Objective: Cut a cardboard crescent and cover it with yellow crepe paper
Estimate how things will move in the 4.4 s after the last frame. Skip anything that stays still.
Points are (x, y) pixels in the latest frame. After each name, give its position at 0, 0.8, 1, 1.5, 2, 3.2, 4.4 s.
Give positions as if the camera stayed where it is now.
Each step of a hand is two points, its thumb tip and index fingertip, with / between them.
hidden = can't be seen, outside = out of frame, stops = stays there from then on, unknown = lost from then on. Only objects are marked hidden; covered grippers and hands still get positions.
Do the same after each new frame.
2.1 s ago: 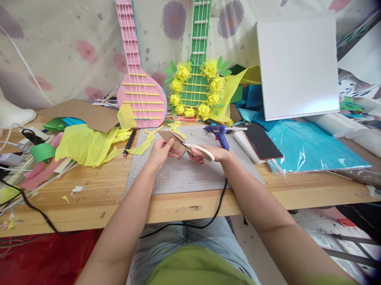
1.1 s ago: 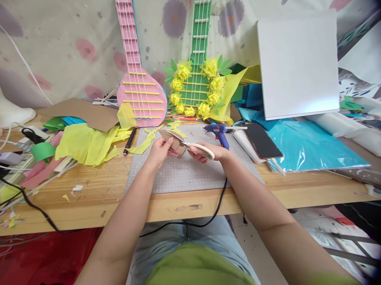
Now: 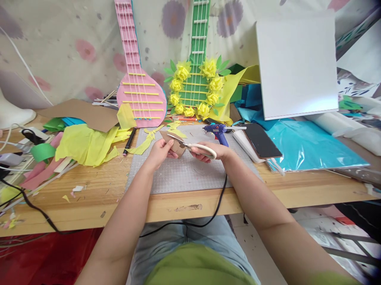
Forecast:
left hand: (176, 139)/(174, 145) (178, 141)/(177, 146) (178, 141)/(177, 146) (178, 142)/(177, 146) (178, 142)/(177, 146) (181, 144)/(179, 148) (148, 140)/(144, 136)

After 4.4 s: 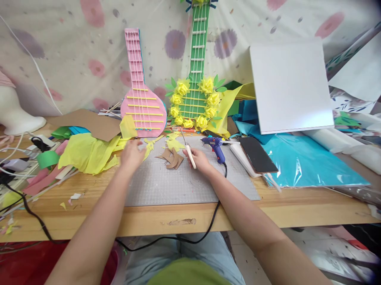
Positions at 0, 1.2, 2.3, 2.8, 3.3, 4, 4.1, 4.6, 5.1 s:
brown cardboard crescent piece: (176, 159) (176, 159) (187, 154) (184, 154) (183, 151) (178, 152) (177, 153) (172, 154) (172, 154)
brown cardboard offcuts: (166, 156) (166, 156) (151, 178) (117, 185) (121, 177) stops
left hand: (148, 150)/(144, 146) (164, 147)/(163, 147) (153, 168)/(154, 161) (140, 165)/(149, 158) (187, 159)/(182, 159) (178, 149)/(176, 149) (176, 150)/(174, 150) (169, 145)/(169, 147) (167, 145)/(170, 146)

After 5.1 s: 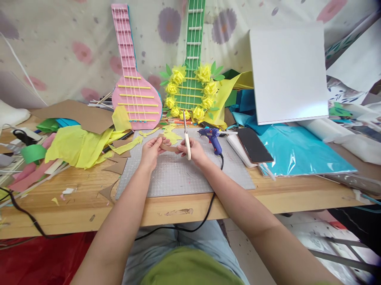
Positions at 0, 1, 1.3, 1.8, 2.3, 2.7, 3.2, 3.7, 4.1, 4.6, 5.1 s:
white-handled scissors: (187, 139) (183, 148) (182, 148) (182, 148) (182, 148) (187, 143) (190, 138) (185, 146) (186, 151) stops
brown cardboard crescent piece: (168, 146) (167, 153) (168, 153) (167, 153) (168, 152) (168, 154) (167, 154) (160, 149) (161, 146) stops
left hand: (163, 136)/(165, 137) (169, 143)/(167, 141) (169, 143)/(167, 141) (168, 142)/(166, 142) (168, 142)/(167, 144) (170, 144)/(169, 143) (177, 146)/(173, 143) (169, 144)/(163, 143) (172, 146)/(165, 143) stops
right hand: (175, 146)/(182, 144) (179, 158)/(184, 150) (178, 157)/(184, 150) (178, 156)/(186, 151) (178, 154)/(187, 152) (179, 146)/(187, 148) (176, 145)/(184, 142) (182, 156)/(187, 149) (184, 158)/(190, 154) stops

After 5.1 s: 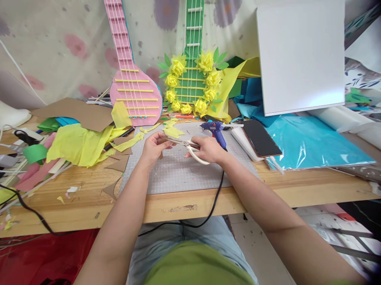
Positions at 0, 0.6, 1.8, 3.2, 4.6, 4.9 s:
left hand: (175, 142)/(167, 139) (176, 144)/(169, 141) (176, 147)/(177, 144) (172, 135)/(170, 137) stops
right hand: (185, 154)/(195, 150) (188, 153)/(198, 150) (186, 152)/(193, 147) (180, 153)/(187, 147) (180, 152)/(190, 149) (182, 151)/(191, 149)

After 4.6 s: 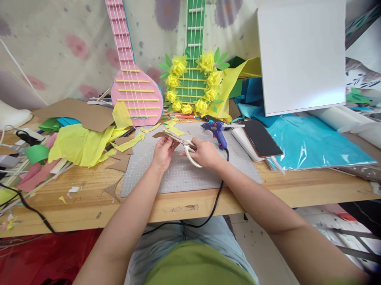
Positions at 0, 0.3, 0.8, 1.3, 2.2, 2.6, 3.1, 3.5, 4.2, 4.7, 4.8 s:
white-handled scissors: (186, 146) (188, 146) (187, 146) (188, 146) (188, 147) (189, 146) (188, 147) (194, 143) (193, 142) (190, 146) (190, 146)
brown cardboard crescent piece: (165, 136) (164, 136) (165, 135) (166, 135) (167, 135) (168, 135) (168, 135) (171, 136) (175, 139) (170, 138) (170, 138)
left hand: (174, 135)/(173, 137) (174, 136)/(172, 136) (176, 137)/(174, 137) (176, 138)/(175, 137) (176, 137)/(176, 140) (178, 138)/(177, 140) (176, 138)/(176, 140) (180, 140)/(180, 142) (182, 139)/(179, 140) (175, 136)/(172, 136) (175, 137)/(172, 136)

